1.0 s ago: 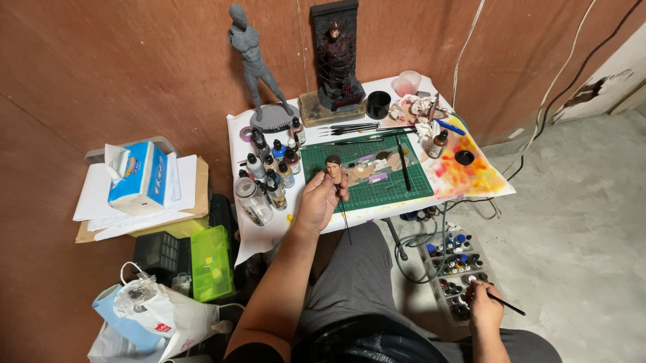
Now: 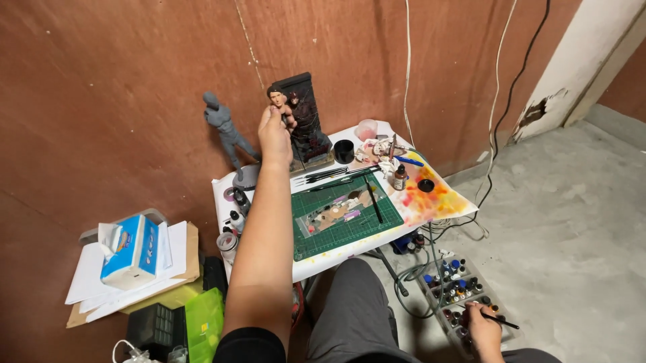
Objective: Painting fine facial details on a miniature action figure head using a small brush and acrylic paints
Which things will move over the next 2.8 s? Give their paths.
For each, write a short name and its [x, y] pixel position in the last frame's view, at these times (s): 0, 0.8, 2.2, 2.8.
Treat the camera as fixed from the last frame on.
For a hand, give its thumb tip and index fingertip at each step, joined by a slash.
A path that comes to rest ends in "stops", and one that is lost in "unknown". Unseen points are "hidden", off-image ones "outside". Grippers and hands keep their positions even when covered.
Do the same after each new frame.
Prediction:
miniature figure head: [277, 96] [276, 95] [317, 124] [370, 231]
thin black paintbrush: [495, 319] [492, 317] [492, 319] [422, 294]
left hand: [274, 108]/[285, 99] [274, 106]/[285, 97] [322, 143]/[319, 148] [372, 242]/[380, 239]
right hand: [472, 306]/[465, 303] [471, 306]/[465, 304] [476, 300]/[467, 296] [400, 269]/[406, 259]

